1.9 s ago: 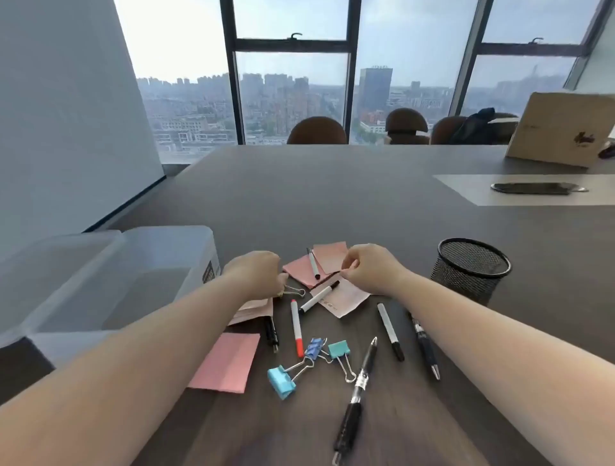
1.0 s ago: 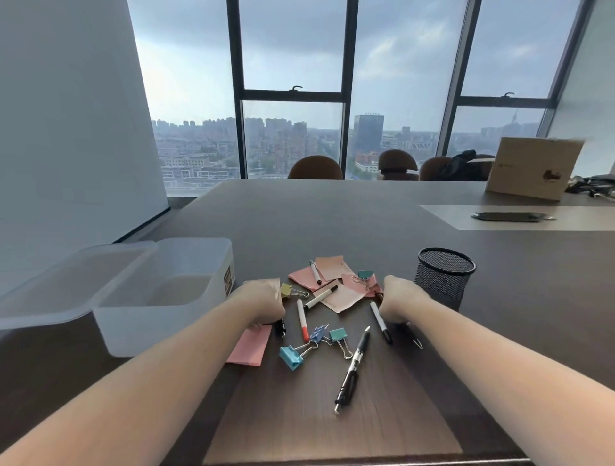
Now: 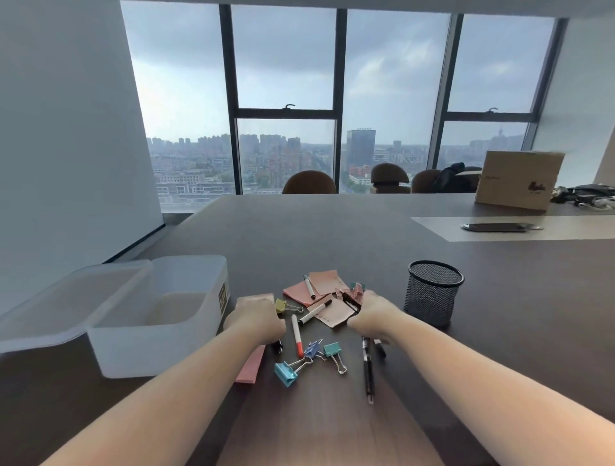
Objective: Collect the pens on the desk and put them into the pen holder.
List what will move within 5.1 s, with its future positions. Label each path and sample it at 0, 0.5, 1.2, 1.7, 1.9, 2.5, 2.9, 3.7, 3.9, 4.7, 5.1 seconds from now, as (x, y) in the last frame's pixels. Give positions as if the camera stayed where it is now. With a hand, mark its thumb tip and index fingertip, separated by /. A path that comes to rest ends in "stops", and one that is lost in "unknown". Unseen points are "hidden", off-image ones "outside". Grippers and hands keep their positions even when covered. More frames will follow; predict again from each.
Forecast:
black click pen with silver band: (367, 363) (382, 344) (361, 312) (376, 298) (376, 296) (353, 270) (320, 273) (320, 258) (342, 254) (331, 270) (365, 229)
black click pen: (358, 309) (356, 301) (352, 299) (366, 287) (366, 287) (350, 270) (318, 271) (317, 259) (337, 255) (327, 268) (362, 227)
black pen with rubber grip: (277, 338) (279, 316) (282, 287) (312, 281) (315, 286) (277, 264) (273, 256) (279, 248) (283, 255) (288, 271) (315, 227)
white marker with red cap: (297, 335) (289, 343) hidden hidden hidden (269, 319) (267, 311) hidden hidden hidden hidden
white marker with black cap: (369, 331) (369, 331) (354, 321) hidden hidden hidden hidden hidden hidden hidden hidden
white marker with black cap: (315, 311) (315, 311) (313, 309) (312, 290) (312, 287) (273, 269) (268, 268) (276, 262) (282, 269) hidden hidden
left hand: (277, 317)/(265, 312) (291, 320)/(280, 312) (280, 303)/(271, 283) (322, 303)/(310, 303) (316, 307)/(307, 303) (279, 264)/(277, 279) (280, 261)/(278, 271) (287, 249)/(286, 259) (293, 256)/(289, 262) (300, 261)/(291, 279) (325, 217)/(323, 238)
right hand: (357, 318)/(364, 304) (374, 321)/(368, 294) (354, 318)/(357, 314) (369, 310)/(372, 311) (376, 308)/(375, 309) (374, 281)/(372, 281) (324, 283)/(326, 287) (314, 273)/(319, 273) (329, 261)/(339, 266) (312, 273)/(325, 281) (342, 225)/(356, 233)

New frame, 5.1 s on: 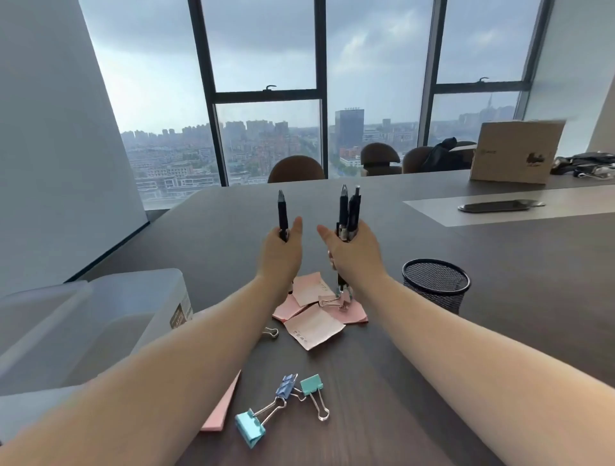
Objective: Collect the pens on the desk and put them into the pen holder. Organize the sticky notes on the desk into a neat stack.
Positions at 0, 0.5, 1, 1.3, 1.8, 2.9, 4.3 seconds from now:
black click pen with silver band: (347, 229) (451, 201) (441, 238) (426, 273) stops
black click pen: (343, 226) (441, 199) (434, 239) (424, 272) hidden hidden hidden
black pen with rubber grip: (284, 229) (404, 196) (417, 272) stops
pale pink sticky notes stack: (212, 320) (212, 320) (212, 320) (212, 320) hidden (230, 328) (264, 342)
peach sticky note: (311, 287) (311, 287) (311, 287) (311, 287) (311, 287) (305, 287) (278, 302)
left hand: (297, 215)/(296, 242) (415, 180)/(423, 206) (423, 210)/(415, 225) (404, 204)/(397, 215) (303, 243)/(299, 249) (227, 303)/(222, 306) (270, 332)/(239, 310)
right hand: (319, 224)/(336, 234) (415, 195)/(428, 207) (420, 225)/(424, 227) (416, 217)/(417, 209) (360, 214)/(361, 219) (300, 297)/(321, 284) (276, 310)/(292, 285)

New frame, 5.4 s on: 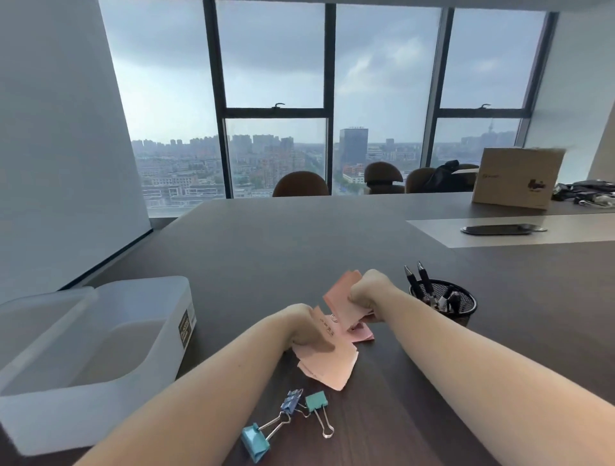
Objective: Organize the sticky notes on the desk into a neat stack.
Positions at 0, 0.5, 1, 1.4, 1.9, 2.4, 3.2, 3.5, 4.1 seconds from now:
pale pink sticky notes stack: (327, 356) (297, 339) (268, 324) (258, 323) (242, 335) (234, 395) (247, 331) (303, 311) (314, 318)
peach sticky note: (347, 300) (346, 312) (345, 322) (333, 322) (332, 305) (308, 327) (312, 308) (319, 316) hidden
pink sticky note pad: (213, 410) (213, 410) (213, 410) (213, 410) (213, 410) (214, 425) hidden hidden hidden

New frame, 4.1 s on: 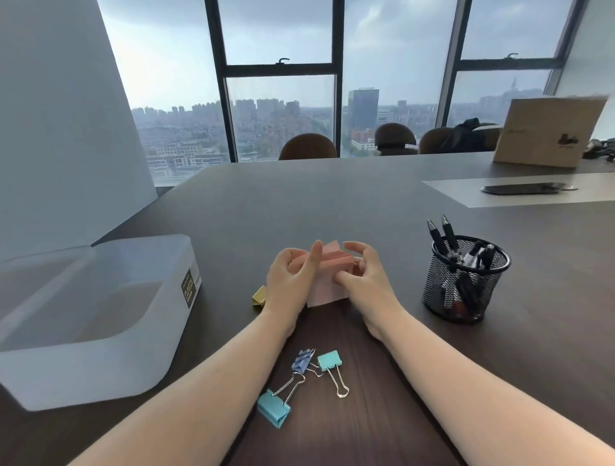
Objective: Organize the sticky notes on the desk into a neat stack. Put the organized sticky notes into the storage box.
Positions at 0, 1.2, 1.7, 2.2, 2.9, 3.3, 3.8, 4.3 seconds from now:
pale pink sticky notes stack: (325, 277) (323, 277) (324, 277) (323, 272) (200, 230) (138, 254) (148, 291) hidden
left hand: (321, 240)/(316, 261) (317, 234)/(315, 265) (326, 244)/(316, 265) (313, 266)/(310, 269) (189, 219)/(191, 228) (115, 252)/(123, 259) (148, 270)/(152, 258) (151, 290)/(160, 288)
right hand: (340, 276)/(341, 244) (335, 240)/(329, 258) (339, 277)/(328, 256) (343, 268)/(335, 263) (257, 226)/(245, 234) (178, 257)/(187, 268) (183, 259)/(183, 273) (183, 261)/(184, 275)

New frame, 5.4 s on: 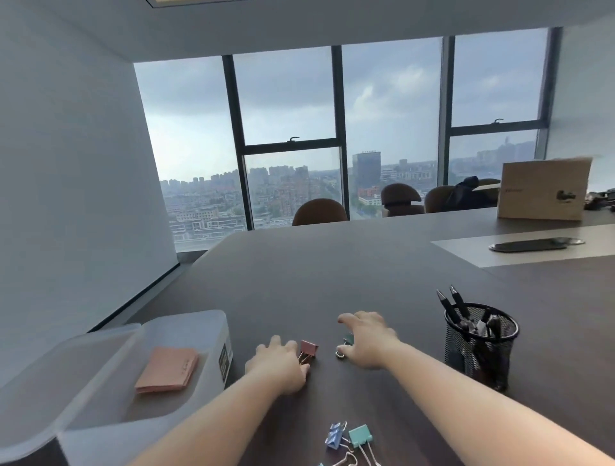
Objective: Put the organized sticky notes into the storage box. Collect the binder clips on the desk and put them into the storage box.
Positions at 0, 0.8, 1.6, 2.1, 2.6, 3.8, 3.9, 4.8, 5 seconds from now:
dark teal binder clip: (347, 342) (344, 337) (349, 361) hidden hidden hidden hidden hidden hidden
large light blue binder clip: outside outside outside outside (322, 450) (288, 440) (286, 422) hidden hidden
blue patterned binder clip: (335, 435) (335, 435) (335, 435) (336, 437) (341, 431) (308, 417) (313, 406) hidden hidden
left hand: (309, 361)/(292, 349) (309, 318)/(290, 323) (310, 341)/(296, 350) outside/(311, 457) (335, 463)/(312, 434) (289, 456)/(272, 429) (290, 438)/(271, 412) (132, 394)/(112, 402) (147, 402)/(133, 399)
right hand: (337, 345)/(339, 319) (330, 341)/(354, 338) (330, 367)/(342, 375) (341, 444)/(344, 421) (366, 414)/(336, 388) (306, 412)/(316, 410) (312, 401)/(321, 401) (152, 384)/(166, 380) (152, 407)/(163, 381)

